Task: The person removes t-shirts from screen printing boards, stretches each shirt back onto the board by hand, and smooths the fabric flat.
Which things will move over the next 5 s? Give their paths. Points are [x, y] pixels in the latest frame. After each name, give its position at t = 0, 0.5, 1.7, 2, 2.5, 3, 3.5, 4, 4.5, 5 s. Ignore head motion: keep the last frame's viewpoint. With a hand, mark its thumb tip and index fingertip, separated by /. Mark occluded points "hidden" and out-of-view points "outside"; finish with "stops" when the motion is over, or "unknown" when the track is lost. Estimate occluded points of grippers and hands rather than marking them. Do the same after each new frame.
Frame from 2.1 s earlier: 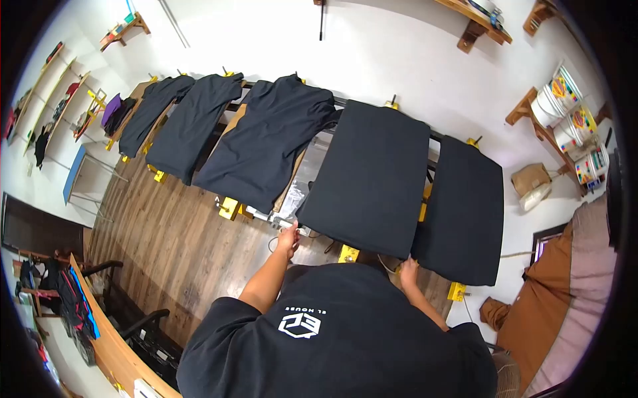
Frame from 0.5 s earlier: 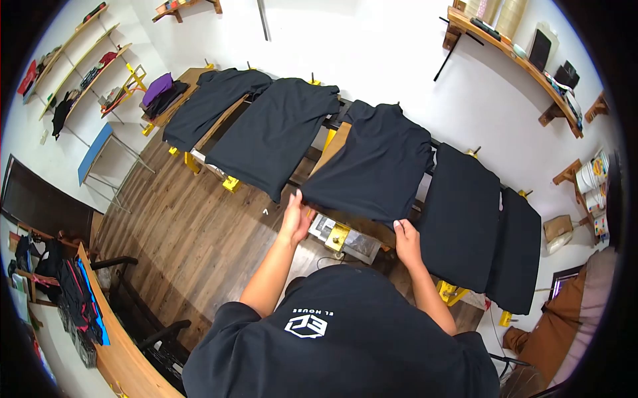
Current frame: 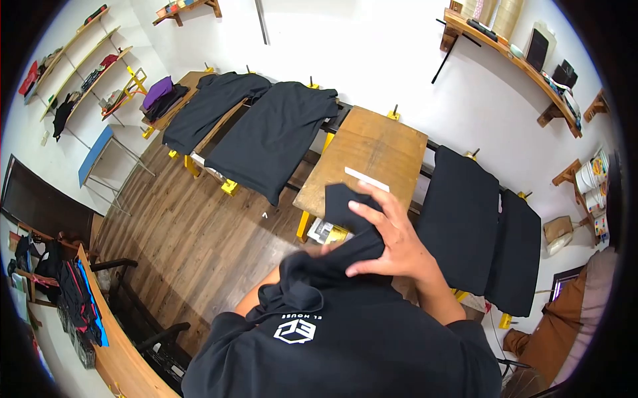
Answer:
black t-shirt: [334, 261] [404, 260] [384, 263] [365, 156] [322, 124] [264, 114] [231, 205] [250, 248] [340, 283] [302, 255]
left hand: [334, 252]/[367, 231] [297, 290]/[298, 269] [269, 293]/[249, 258] [190, 118]/[210, 96] [157, 122]/[165, 101] [102, 108]/[119, 91] [140, 156]/[156, 150] [159, 251]/[169, 236] [196, 345]/[194, 330] [206, 219]/[221, 219]
right hand: [351, 264]/[354, 209] [524, 268]/[521, 253] [528, 268]/[514, 232] [546, 156]/[529, 119] [499, 88]/[465, 66] [338, 62]/[315, 16] [233, 277]/[229, 247] [274, 257]/[250, 233] [429, 231]/[404, 221] [402, 269]/[371, 259]

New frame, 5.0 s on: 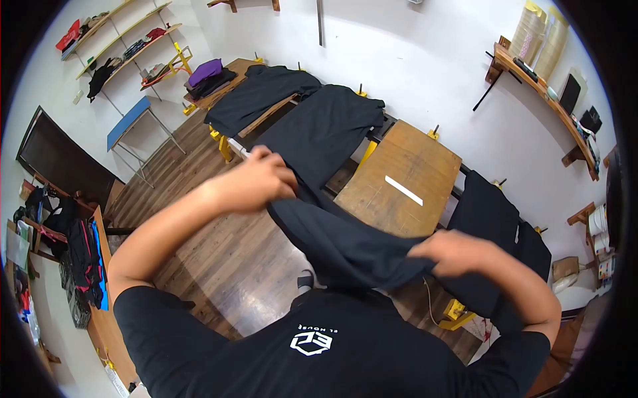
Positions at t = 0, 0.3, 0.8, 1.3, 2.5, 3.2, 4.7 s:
black t-shirt: [344, 249] [366, 254] [402, 244] [356, 246] [377, 261] [383, 238] [346, 237]
left hand: [271, 197]/[286, 199] [296, 246]/[297, 228] [314, 273]/[312, 267] [273, 199]/[278, 194] [298, 290]/[292, 252] [339, 247]/[364, 225] [323, 217]/[339, 217]
right hand: [440, 269]/[413, 257] [467, 251]/[457, 233] [480, 228]/[474, 214] [455, 272]/[448, 265] [465, 248]/[458, 229] [461, 216]/[440, 208] [371, 265]/[375, 243]

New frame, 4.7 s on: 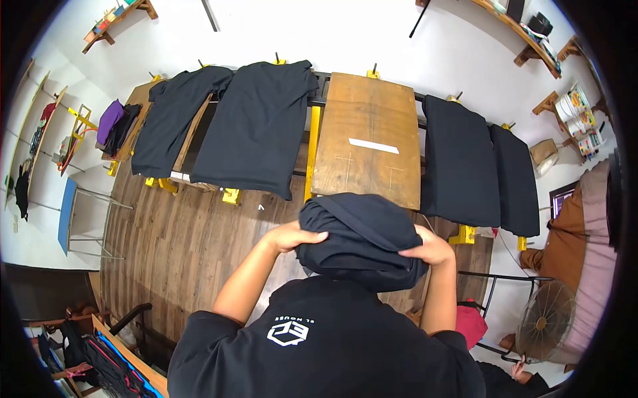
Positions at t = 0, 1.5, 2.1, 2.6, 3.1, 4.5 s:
black t-shirt: [359, 239] [364, 209] [363, 205] [369, 191] [372, 166] [370, 131]
left hand: [328, 234]/[337, 218] [326, 210]/[322, 203] [313, 202]/[308, 195] [314, 193]/[307, 182] [310, 143]/[311, 137] [338, 73]/[333, 72]
right hand: [398, 254]/[389, 228] [404, 216]/[401, 207] [419, 214]/[422, 207] [419, 198]/[421, 191] [428, 153]/[426, 153] [412, 83]/[413, 88]

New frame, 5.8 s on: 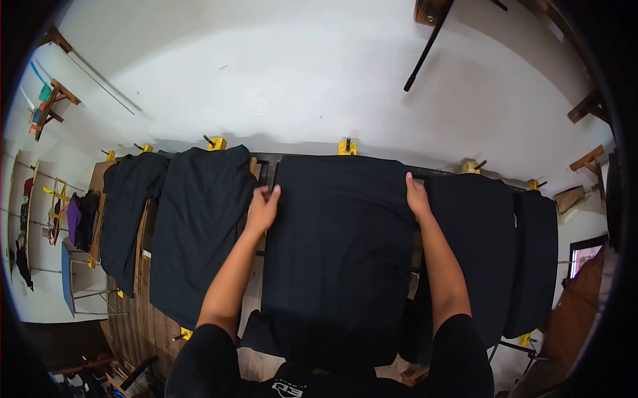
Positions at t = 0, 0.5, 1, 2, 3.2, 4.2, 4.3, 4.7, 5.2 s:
black t-shirt: [339, 254] [337, 270] [333, 278] [327, 292] [325, 300] [328, 296] [329, 295] [332, 293] [335, 282]
left hand: [277, 188]/[266, 189] [277, 250]/[260, 240] [268, 336]/[266, 337] [253, 327]/[255, 332] [273, 338]/[280, 347] [252, 319]/[255, 319] [254, 316]/[257, 316] [262, 311]/[264, 304] [251, 280]/[250, 286]
right hand: [407, 173]/[406, 184] [393, 253]/[413, 238] [392, 334]/[396, 330] [395, 343]/[395, 346] [369, 360]/[366, 356] [402, 335]/[407, 343] [410, 334]/[415, 347] [408, 318]/[414, 316] [413, 270]/[414, 273]

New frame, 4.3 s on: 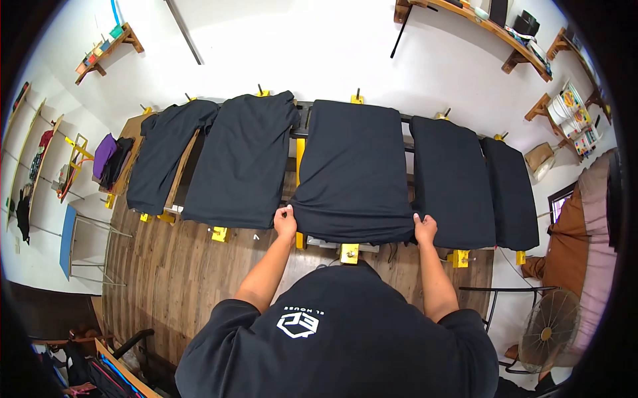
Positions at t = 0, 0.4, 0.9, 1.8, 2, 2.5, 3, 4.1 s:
black t-shirt: [353, 173] [355, 169] [356, 165] [354, 160] stops
left hand: [290, 205]/[290, 210] [302, 189]/[299, 193] [295, 164]/[292, 172] [311, 123]/[305, 122] [316, 118]/[310, 119] [318, 102]/[313, 102] [321, 95]/[316, 100] [339, 128]/[327, 113]
right hand: [416, 213]/[423, 225] [412, 189]/[416, 193] [408, 162]/[410, 168] [399, 127]/[404, 135] [398, 128]/[405, 134] [393, 107]/[398, 113] [394, 104]/[398, 110] [378, 109]/[387, 101]

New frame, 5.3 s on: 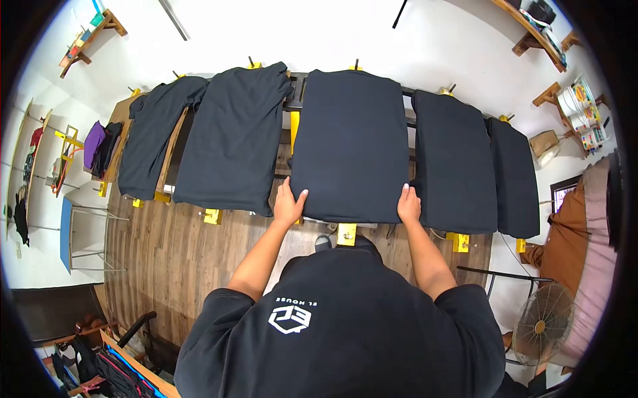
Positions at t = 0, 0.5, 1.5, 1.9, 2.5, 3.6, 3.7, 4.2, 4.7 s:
left hand: [306, 190]/[286, 176] [306, 204]/[300, 193] [290, 195]/[283, 195] [282, 193]/[280, 193] [282, 197]/[290, 205] [286, 195]/[292, 200] [285, 194]/[290, 199] [278, 196]/[284, 209] [284, 203]/[285, 219]
right hand: [405, 184]/[407, 190] [394, 202]/[399, 199] [407, 206]/[411, 207] [413, 209]/[410, 212] [411, 207]/[403, 211] [411, 199]/[402, 203] [410, 200]/[404, 206] [417, 201]/[413, 217] [413, 202]/[415, 215]

